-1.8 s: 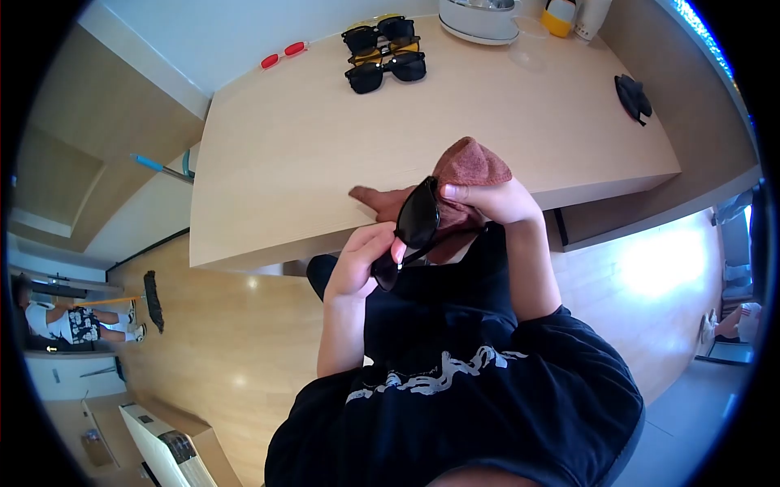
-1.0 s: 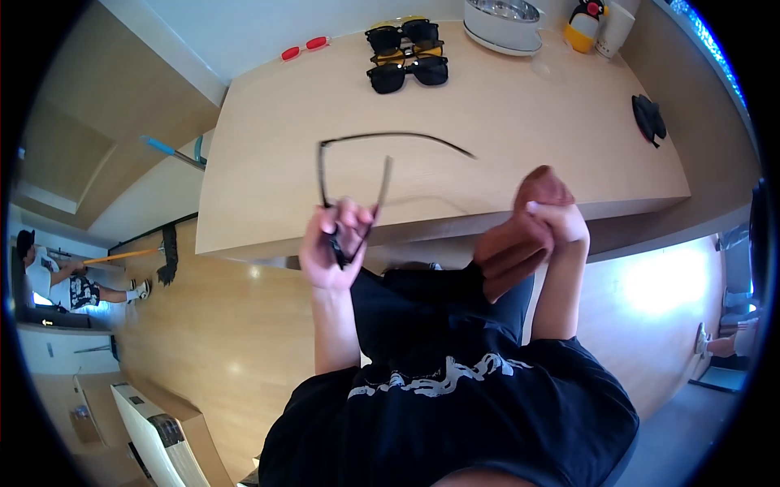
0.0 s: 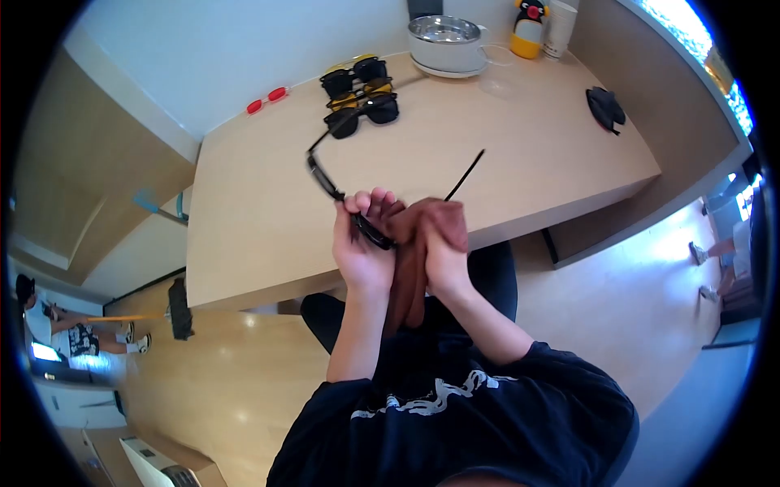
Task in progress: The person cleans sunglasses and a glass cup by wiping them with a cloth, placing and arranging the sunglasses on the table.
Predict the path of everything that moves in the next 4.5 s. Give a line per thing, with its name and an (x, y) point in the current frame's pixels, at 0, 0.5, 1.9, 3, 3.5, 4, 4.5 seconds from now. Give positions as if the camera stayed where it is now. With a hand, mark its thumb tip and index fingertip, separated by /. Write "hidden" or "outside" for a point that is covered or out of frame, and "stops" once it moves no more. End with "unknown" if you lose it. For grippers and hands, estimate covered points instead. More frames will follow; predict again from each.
round black sunglasses: (346, 200) (358, 201) (367, 222) (440, 246) (453, 233) (445, 222) (382, 214)
brown cleaning cloth: (422, 241) (429, 247) (425, 252) (494, 225) (477, 225) (459, 249) (411, 242)
left hand: (336, 203)/(354, 209) (337, 208)/(363, 200) (361, 230)/(384, 237) (436, 259)/(427, 258) (439, 251)/(415, 215) (426, 265)/(417, 218) (358, 242)/(367, 225)
right hand: (416, 219)/(407, 216) (420, 233)/(419, 218) (413, 254)/(416, 227) (473, 228)/(451, 186) (475, 230)/(492, 192) (465, 212)/(463, 195) (403, 209)/(400, 204)

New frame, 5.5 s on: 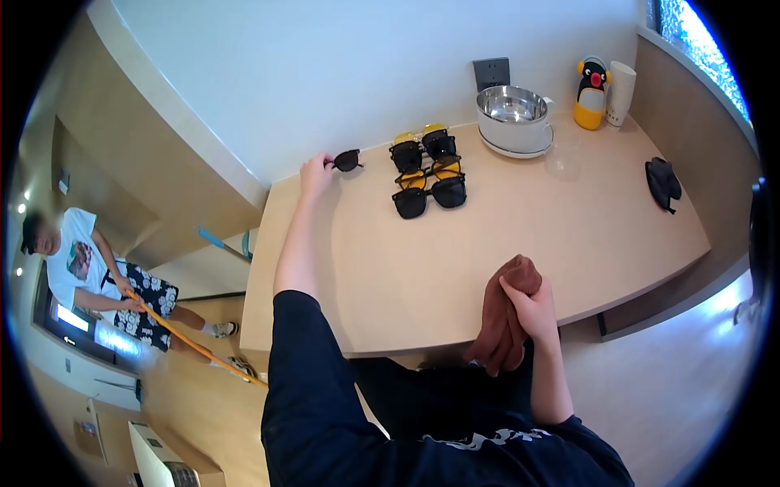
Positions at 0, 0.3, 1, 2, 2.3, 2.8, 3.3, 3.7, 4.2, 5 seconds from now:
square black sunglasses: (429, 197) (429, 197) (437, 201) (482, 279) (476, 309) (473, 323) (459, 327) (448, 326) (437, 312) (419, 314)
brown cleaning cloth: (503, 313) (504, 308) (501, 306) (500, 313) (501, 322) (499, 325) (487, 330) (479, 332) (458, 350) (458, 350)
left hand: (331, 165)/(330, 160) (333, 161)/(332, 156) (431, 205)/(424, 200) (477, 305)/(474, 295) (474, 328)/(466, 324) (471, 347)/(464, 341) (454, 349)/(454, 344) (450, 349)/(448, 346) (432, 323)/(445, 323) (406, 325)/(430, 323)
right hand: (505, 279)/(504, 282) (504, 275)/(504, 275) (550, 268)/(529, 256) (487, 295)/(492, 279) (500, 290)/(495, 278) (501, 300)/(494, 294) (492, 307)/(477, 304) (477, 310)/(470, 305) (442, 358)/(443, 349) (433, 351)/(445, 330)

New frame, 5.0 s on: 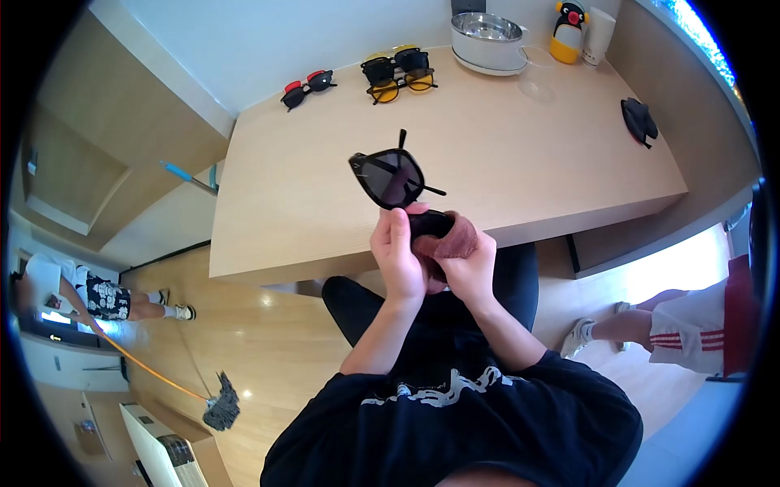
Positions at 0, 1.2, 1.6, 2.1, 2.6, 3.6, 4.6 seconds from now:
square black sunglasses: (406, 201) (377, 201) (396, 233) (405, 261) (351, 212) (443, 223) (418, 250)
brown cleaning cloth: (448, 242) (430, 236) (443, 267) (443, 278) (452, 254) (467, 242) (520, 176)
left hand: (393, 211)/(419, 210) (359, 208)/(393, 204) (382, 249)/(422, 249) (391, 264)/(428, 272) (345, 220)/(361, 213) (437, 247)/(430, 246) (407, 252)/(421, 270)
right hand: (422, 244)/(433, 221) (416, 244)/(419, 218) (441, 261)/(433, 245) (442, 272)/(434, 265) (476, 229)/(449, 232) (463, 221)/(452, 209) (551, 164)/(530, 149)

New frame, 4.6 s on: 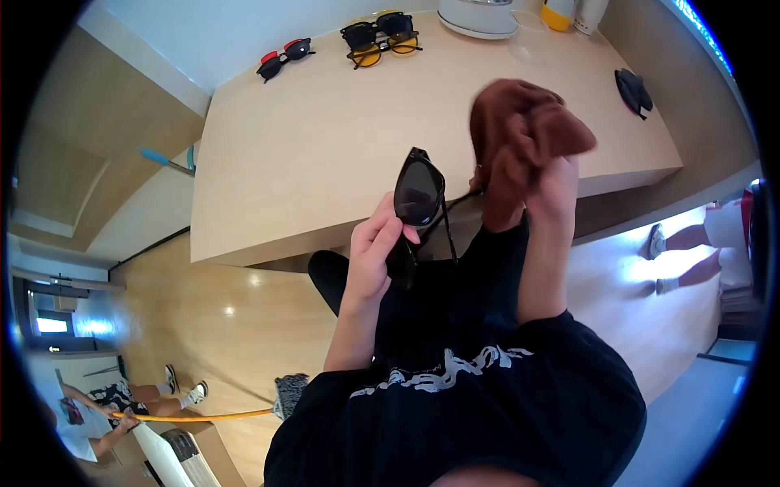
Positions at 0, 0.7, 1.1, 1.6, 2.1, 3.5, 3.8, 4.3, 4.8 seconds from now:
square black sunglasses: (412, 219) (428, 235) (376, 207) (353, 184) (339, 191) (390, 204) (382, 198) (372, 192) (281, 91)
brown cleaning cloth: (522, 136) (488, 205) (465, 260) (467, 207) (468, 211) (476, 221) (450, 237) (437, 250) (503, 193)
left hand: (400, 221)/(416, 241) (416, 235)/(421, 255) (364, 210)/(374, 233) (350, 188)/(353, 190) (327, 191)/(344, 199) (384, 217)/(403, 226) (372, 209)/(396, 217) (364, 200)/(381, 195) (281, 84)/(278, 82)
right hand: (555, 125)/(532, 109) (468, 211)/(460, 204) (467, 251)/(451, 250) (481, 188)/(460, 179) (488, 193)/(467, 178) (483, 203)/(465, 190) (457, 230)/(431, 213) (436, 230)/(408, 216) (502, 140)/(486, 129)

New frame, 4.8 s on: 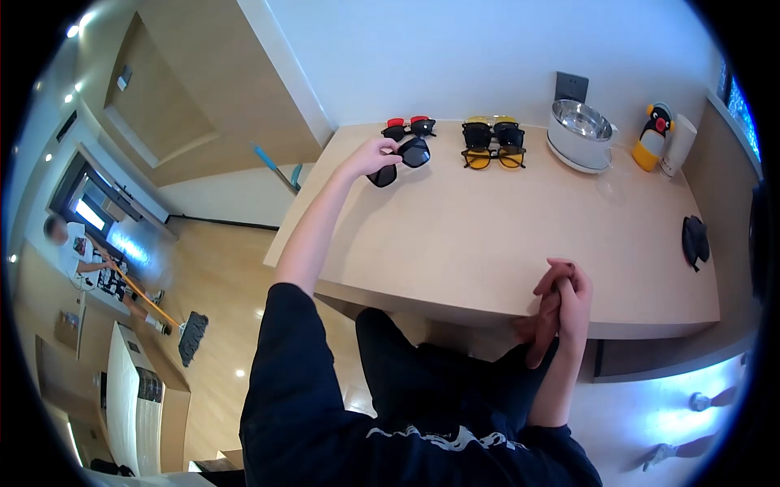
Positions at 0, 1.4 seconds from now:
square black sunglasses: (399, 162) (409, 134)
brown cleaning cloth: (544, 317) (556, 302)
left hand: (401, 156)/(399, 153) (498, 155)/(494, 147)
right hand: (559, 272)/(549, 259) (579, 274)/(562, 265)

